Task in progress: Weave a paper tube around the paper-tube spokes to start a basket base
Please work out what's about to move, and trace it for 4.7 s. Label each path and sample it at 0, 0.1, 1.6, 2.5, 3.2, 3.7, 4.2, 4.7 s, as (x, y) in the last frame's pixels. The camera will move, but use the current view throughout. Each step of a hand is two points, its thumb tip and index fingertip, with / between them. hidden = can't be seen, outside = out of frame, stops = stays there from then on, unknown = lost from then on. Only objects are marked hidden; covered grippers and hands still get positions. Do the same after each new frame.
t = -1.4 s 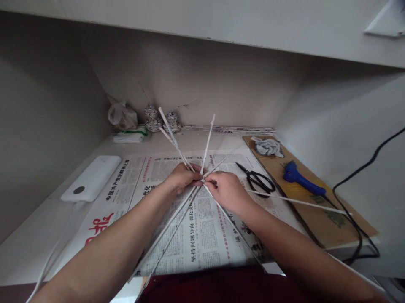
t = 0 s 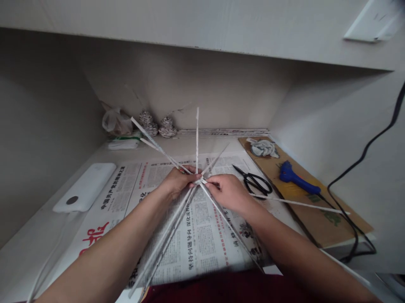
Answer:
right hand: (208, 184)/(204, 187) (208, 185)/(204, 187) (205, 181)/(203, 178) (201, 176)/(205, 179) (202, 179)/(200, 178) (212, 186)/(204, 182) (216, 187)/(218, 190) (207, 185)/(208, 184)

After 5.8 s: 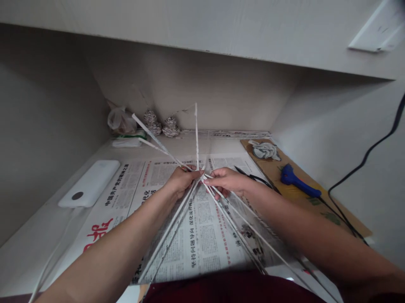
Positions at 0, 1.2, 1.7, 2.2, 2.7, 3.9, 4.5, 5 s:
woven paper-tube basket base with spokes: (203, 177) (204, 178) (208, 172) (204, 167) (203, 154) (208, 180) stops
left hand: (207, 172)/(199, 172) (208, 170)/(206, 174) (205, 179)/(207, 168) (194, 165)/(200, 166) (197, 167)/(202, 160) (214, 179)/(211, 178) (214, 181)/(211, 180) (213, 182)/(211, 180)
right hand: (201, 182)/(208, 183) (207, 180)/(210, 180) (212, 175)/(215, 174) (211, 169)/(212, 170) (209, 153)/(205, 152) (213, 178)/(213, 176) stops

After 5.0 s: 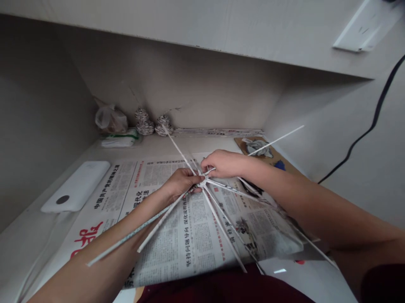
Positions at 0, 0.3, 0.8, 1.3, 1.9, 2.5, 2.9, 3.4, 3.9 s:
right hand: (210, 176)/(205, 175) (220, 171)/(214, 173) (238, 157)/(231, 159) (261, 135)/(256, 138) (210, 177)/(207, 176) (215, 183)/(201, 177) (217, 184)/(210, 180) (219, 185)/(216, 188) (208, 182)/(206, 181)

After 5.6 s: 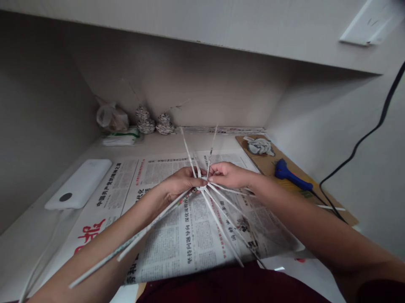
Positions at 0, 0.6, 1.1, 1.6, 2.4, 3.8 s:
woven paper-tube basket base with spokes: (203, 184) (203, 181) (204, 182) (204, 182) (200, 179) (197, 174)
left hand: (211, 184)/(210, 175) (211, 181)/(208, 176) (211, 182)/(209, 174) (211, 182)/(209, 174) (206, 174)/(205, 172) (202, 169)/(200, 168)
right hand: (208, 182)/(210, 181) (207, 178)/(210, 176) (206, 184)/(211, 180) (209, 176)/(210, 177) (216, 182)/(209, 179) (238, 146)/(236, 123)

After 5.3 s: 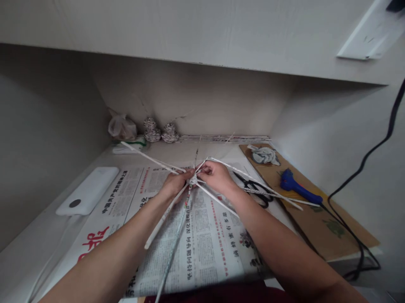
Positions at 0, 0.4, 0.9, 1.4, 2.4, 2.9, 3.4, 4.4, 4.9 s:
right hand: (198, 174)/(196, 170) (198, 173)/(196, 170) (198, 173)/(196, 173) (198, 173)/(197, 173) (200, 181)/(192, 177) (211, 171)/(207, 182) (212, 206)/(215, 218) (242, 199)/(245, 201) (204, 185)/(208, 187)

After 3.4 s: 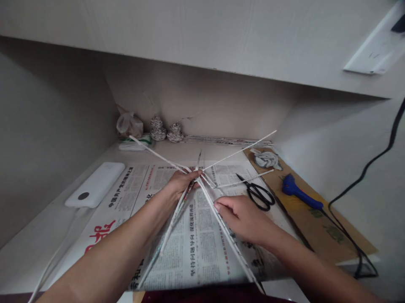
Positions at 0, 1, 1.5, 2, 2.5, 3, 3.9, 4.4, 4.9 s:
woven paper-tube basket base with spokes: (199, 177) (197, 174) (204, 179) (203, 179) (204, 180) (213, 175) (205, 187) (204, 188) (206, 190)
left hand: (203, 171)/(201, 172) (200, 169)/(199, 171) (208, 173)/(206, 174) (210, 173)/(209, 175) (211, 173)/(209, 176) (202, 170)/(202, 161) (207, 186)/(204, 180) (206, 186)/(201, 182) (211, 189)/(206, 183)
right hand: (218, 205)/(219, 218) (246, 201)/(247, 203) (209, 185)/(213, 188) (205, 181)/(206, 183) (202, 182)/(207, 183) (216, 176)/(216, 176) (208, 187)/(211, 189) stops

